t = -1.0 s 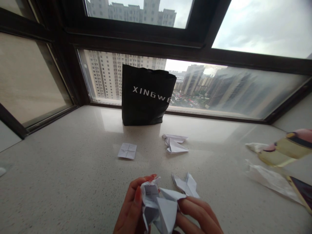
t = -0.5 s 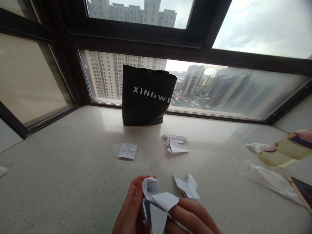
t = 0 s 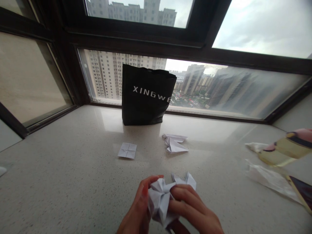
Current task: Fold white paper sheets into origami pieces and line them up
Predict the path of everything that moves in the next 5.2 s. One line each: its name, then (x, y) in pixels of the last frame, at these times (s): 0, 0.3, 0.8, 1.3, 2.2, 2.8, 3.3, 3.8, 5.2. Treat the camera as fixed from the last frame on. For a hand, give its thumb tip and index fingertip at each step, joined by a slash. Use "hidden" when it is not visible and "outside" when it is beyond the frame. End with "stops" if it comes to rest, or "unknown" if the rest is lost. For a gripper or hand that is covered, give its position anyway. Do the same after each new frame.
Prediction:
white paper fortune teller: (160, 198) (160, 198) (155, 197) (154, 196) (155, 194) (156, 194) (157, 193) (157, 196) (145, 205)
left hand: (145, 187)/(158, 181) (148, 189)/(152, 174) (145, 182)/(152, 173) (147, 181)/(154, 174) (156, 204)/(146, 177) (154, 199)/(148, 194) (151, 199)/(151, 203) (141, 196)/(140, 167) (133, 183)/(147, 176)
right hand: (168, 214)/(161, 204) (160, 201)/(157, 191) (156, 202)/(154, 187) (161, 200)/(155, 187) (164, 199)/(156, 184) (165, 200)/(158, 186) (161, 200)/(158, 186) (150, 204)/(154, 188) (144, 214)/(142, 200)

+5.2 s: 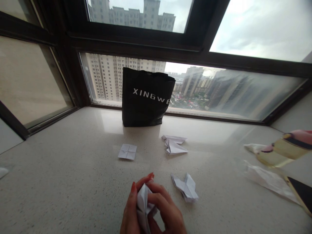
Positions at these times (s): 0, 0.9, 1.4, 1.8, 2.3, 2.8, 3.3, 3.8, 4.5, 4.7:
white paper fortune teller: (145, 205) (145, 198) (154, 183) (183, 163) stops
white folded paper square: (127, 152) (127, 152) (127, 152) (127, 152) (127, 152) (128, 152) (142, 155) (154, 176) (152, 182) (149, 179)
left hand: (133, 183)/(147, 176) (126, 196)/(128, 178) (148, 193)/(147, 171) (180, 165)/(180, 159) (159, 167)/(155, 158) (124, 158)/(128, 150) (136, 159)/(138, 163) (148, 176)/(146, 162) (145, 176)/(143, 161) (144, 175)/(142, 164)
right hand: (144, 213)/(142, 200) (171, 215)/(165, 191) (164, 187)/(161, 173) (187, 158)/(186, 154) (189, 162)/(191, 157) (183, 170)/(182, 156) (182, 163)/(181, 156) (163, 176)/(165, 162) (170, 186)/(161, 184) (168, 181)/(169, 166)

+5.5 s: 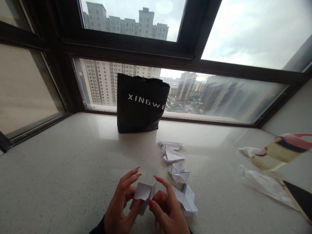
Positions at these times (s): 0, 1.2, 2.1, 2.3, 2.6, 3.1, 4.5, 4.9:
white folded paper square: (144, 196) (146, 201) (148, 193) (149, 196) (149, 202) (141, 185) (146, 212) (149, 205)
left hand: (140, 199)/(140, 180) (143, 205)/(148, 195) (147, 203)/(140, 183) (148, 205)/(143, 181) (145, 211)/(147, 188) (138, 193)/(138, 181) (144, 209)/(148, 208) (143, 201)/(147, 199)
right hand: (151, 201)/(155, 180) (149, 209)/(147, 211) (154, 206)/(154, 205) (152, 207)/(150, 206) (150, 208)/(149, 206) (153, 199)/(150, 192) (155, 214)/(153, 217) (157, 211)/(155, 210)

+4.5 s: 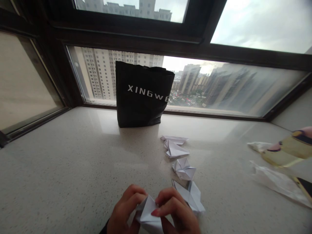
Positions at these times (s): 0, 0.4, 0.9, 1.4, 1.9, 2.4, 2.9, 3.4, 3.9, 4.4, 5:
white folded paper square: (149, 215) (152, 207) (151, 208) (152, 208) (153, 207) (153, 207) (152, 209) (155, 201) (155, 204) (155, 197) (145, 202)
left hand: (146, 210)/(151, 209) (146, 202)/(150, 198) (143, 201)/(149, 197) (144, 207)/(149, 198) (145, 214)/(149, 198) (146, 215)/(149, 198) (151, 208)/(155, 196) (148, 203)/(152, 185) (138, 199)/(140, 178) (150, 214)/(150, 203) (147, 204)/(155, 217)
right hand: (159, 216)/(157, 219) (160, 212)/(159, 211) (163, 210)/(163, 213) (163, 210)/(164, 212) (165, 208)/(166, 208) (164, 211)/(161, 212) (157, 214)/(153, 207) (162, 206)/(159, 204) (155, 201)/(155, 212) (160, 195)/(158, 198) (152, 215)/(156, 215)

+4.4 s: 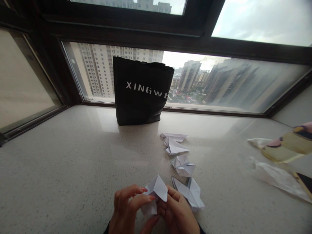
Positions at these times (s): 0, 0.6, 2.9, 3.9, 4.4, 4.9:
white folded paper square: (155, 194) (144, 199) (156, 202) (152, 207) (152, 197) (156, 198)
left hand: (150, 211)/(149, 201) (146, 201)/(154, 214) (148, 221)/(160, 204) (146, 231)/(150, 225) (135, 207)/(137, 201) (146, 214)/(152, 194)
right hand: (159, 193)/(158, 195) (151, 211)/(156, 211) (149, 213)/(146, 219) (147, 215)/(144, 224) (156, 201)/(152, 215) (152, 198)/(147, 211)

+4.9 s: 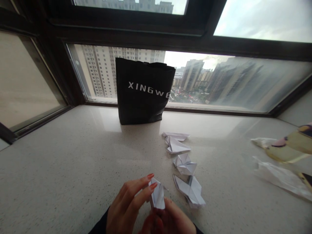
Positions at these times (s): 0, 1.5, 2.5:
white folded paper square: (157, 194) (154, 200) (151, 196)
left hand: (147, 208)/(154, 189) (148, 208)/(150, 207) (141, 202)/(146, 206)
right hand: (153, 195)/(149, 206) (153, 208)/(152, 219) (157, 196)/(153, 207)

